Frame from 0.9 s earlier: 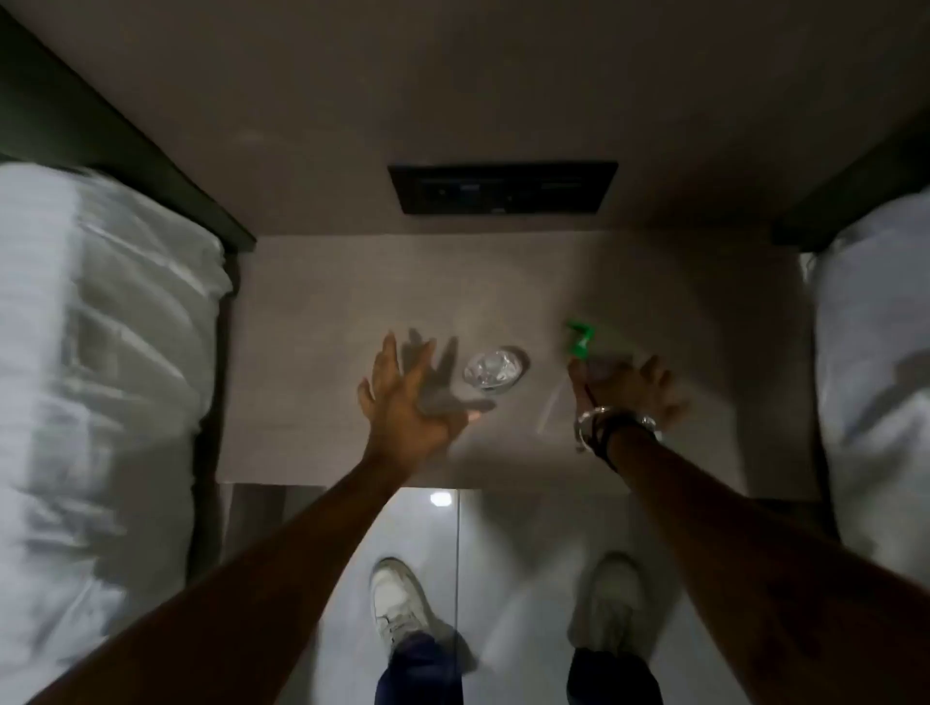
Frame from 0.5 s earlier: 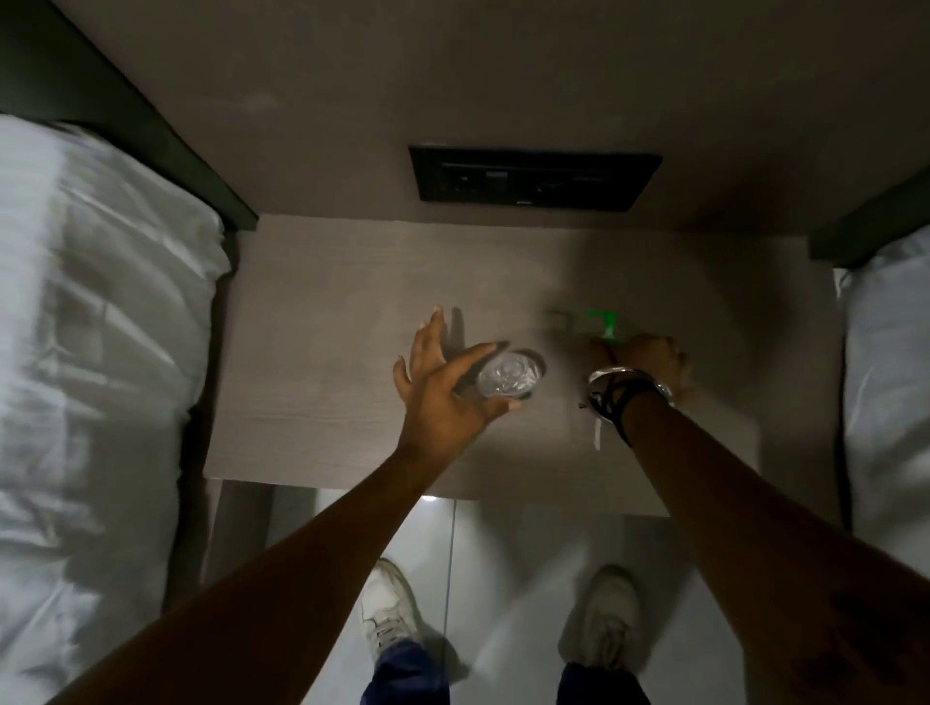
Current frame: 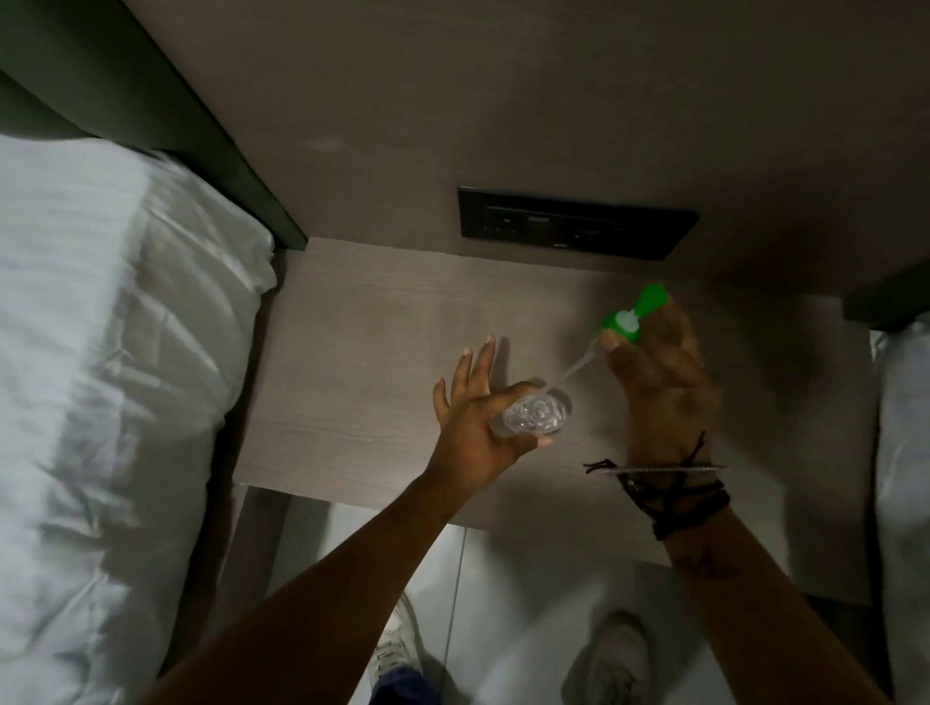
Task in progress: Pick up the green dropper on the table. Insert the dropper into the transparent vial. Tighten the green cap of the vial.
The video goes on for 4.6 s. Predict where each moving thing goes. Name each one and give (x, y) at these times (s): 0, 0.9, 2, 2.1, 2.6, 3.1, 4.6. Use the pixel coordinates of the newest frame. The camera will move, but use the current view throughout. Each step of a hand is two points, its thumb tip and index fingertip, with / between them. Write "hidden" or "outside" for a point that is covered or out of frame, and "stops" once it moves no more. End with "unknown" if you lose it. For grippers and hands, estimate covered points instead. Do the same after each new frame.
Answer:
green pump dropper cap with clear tube: (625, 323) (540, 396) (548, 400) (548, 401) (550, 408) (549, 406) (540, 402)
left hand: (550, 442)/(542, 386) (548, 433)/(536, 387) (543, 431)/(541, 385) (538, 425)/(538, 384) (545, 436)/(540, 385) stops
right hand: (605, 333)/(628, 297) (544, 424)/(567, 382) (509, 419)/(546, 395) (495, 423)/(541, 383) (537, 425)/(545, 393) (516, 428)/(551, 371) (517, 422)/(538, 398)

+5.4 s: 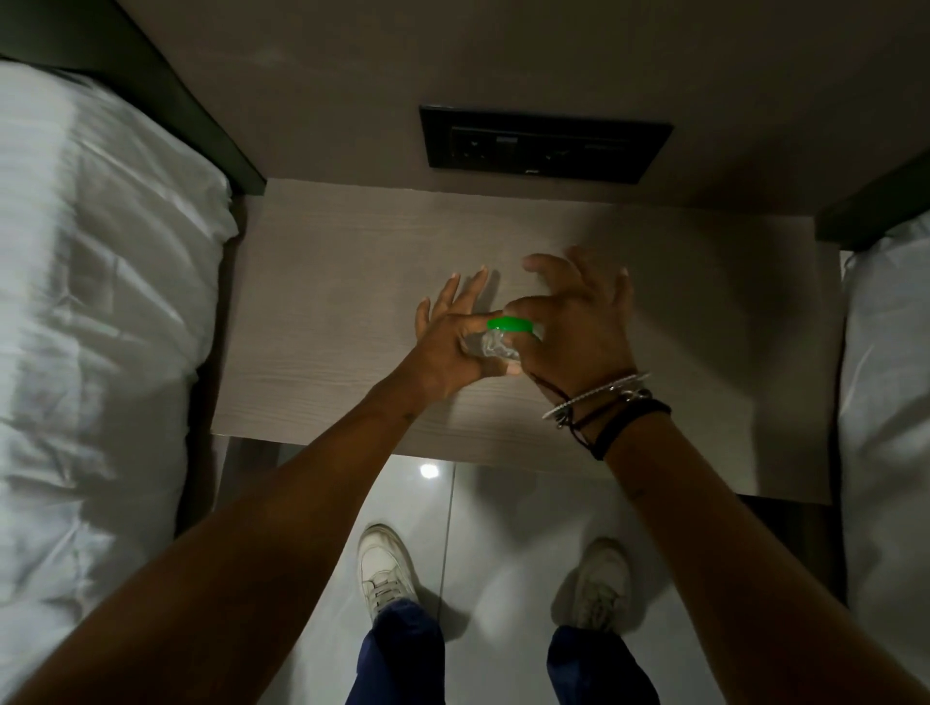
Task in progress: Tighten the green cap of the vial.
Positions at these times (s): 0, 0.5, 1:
green pump dropper cap with clear tube: (511, 326) (517, 343) (522, 347)
left hand: (516, 371)/(512, 313) (519, 373)/(525, 329) (516, 371)/(512, 304)
right hand: (511, 337)/(509, 318) (519, 341)/(497, 348) (503, 353)/(491, 342)

